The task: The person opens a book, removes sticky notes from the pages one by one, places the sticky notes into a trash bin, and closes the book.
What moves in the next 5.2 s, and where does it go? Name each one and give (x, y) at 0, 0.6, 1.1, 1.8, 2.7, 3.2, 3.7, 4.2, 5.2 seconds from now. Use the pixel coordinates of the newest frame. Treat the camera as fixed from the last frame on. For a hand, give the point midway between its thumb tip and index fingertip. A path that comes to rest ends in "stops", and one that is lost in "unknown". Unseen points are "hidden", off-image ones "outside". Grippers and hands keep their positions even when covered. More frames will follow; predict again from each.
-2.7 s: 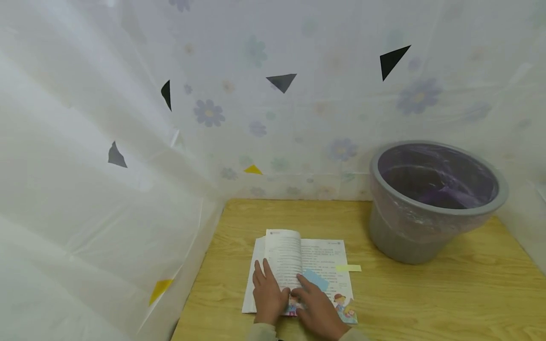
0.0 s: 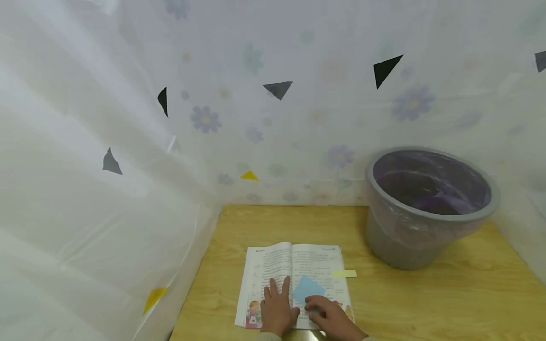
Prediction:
right hand: (309, 312) (330, 298) (362, 280) (359, 271) (357, 273) stops

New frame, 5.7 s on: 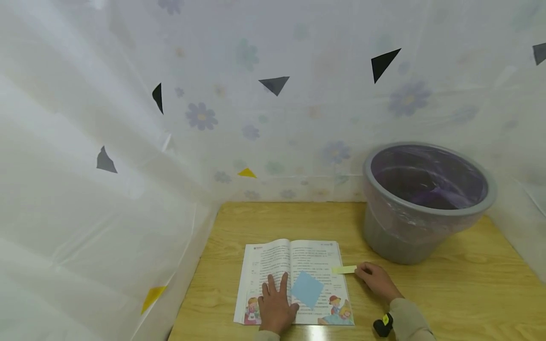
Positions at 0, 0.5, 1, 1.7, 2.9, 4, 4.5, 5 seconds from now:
narrow yellow sticky note: (345, 270) (345, 268) (344, 265) (395, 201) (423, 198) hidden hidden hidden
right hand: (358, 272) (359, 271) (358, 267) (413, 215) (440, 207) (434, 217) (368, 241) (317, 286)

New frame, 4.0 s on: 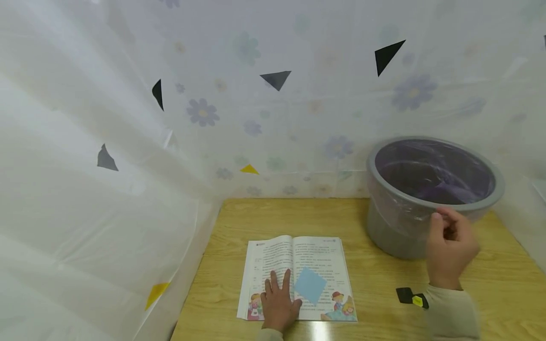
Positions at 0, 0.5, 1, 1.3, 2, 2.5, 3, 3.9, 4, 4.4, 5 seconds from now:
right hand: (438, 212) (371, 237) (320, 282) (316, 286) (315, 285) (315, 284) (314, 284) (314, 285) (314, 285) (314, 285) (315, 281)

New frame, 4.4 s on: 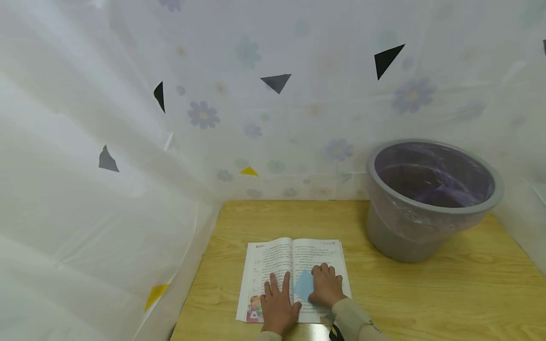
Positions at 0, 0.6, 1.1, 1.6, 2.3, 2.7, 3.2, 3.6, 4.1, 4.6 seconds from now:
square blue sticky note: (305, 286) (308, 288) (309, 290) (309, 291) (311, 292) (312, 292) (313, 290) (311, 272) (312, 272) (333, 266)
right hand: (314, 287) (315, 283) (318, 283) (320, 282) (321, 281) (322, 281) (323, 280) (324, 279) (324, 279) (347, 273)

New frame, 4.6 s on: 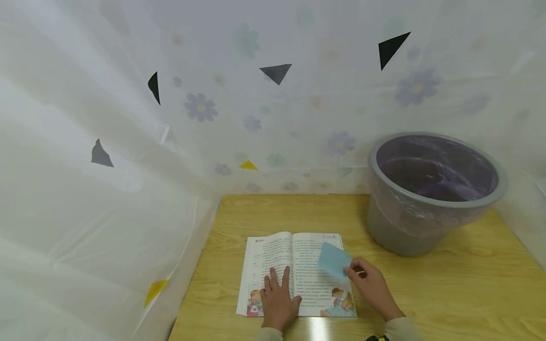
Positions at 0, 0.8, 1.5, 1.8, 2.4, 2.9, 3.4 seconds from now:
square blue sticky note: (334, 261) (480, 227) (455, 194) (439, 192) (432, 198) hidden hidden
right hand: (348, 268) (493, 247) (481, 205) (471, 198) (457, 201) (458, 200) unknown

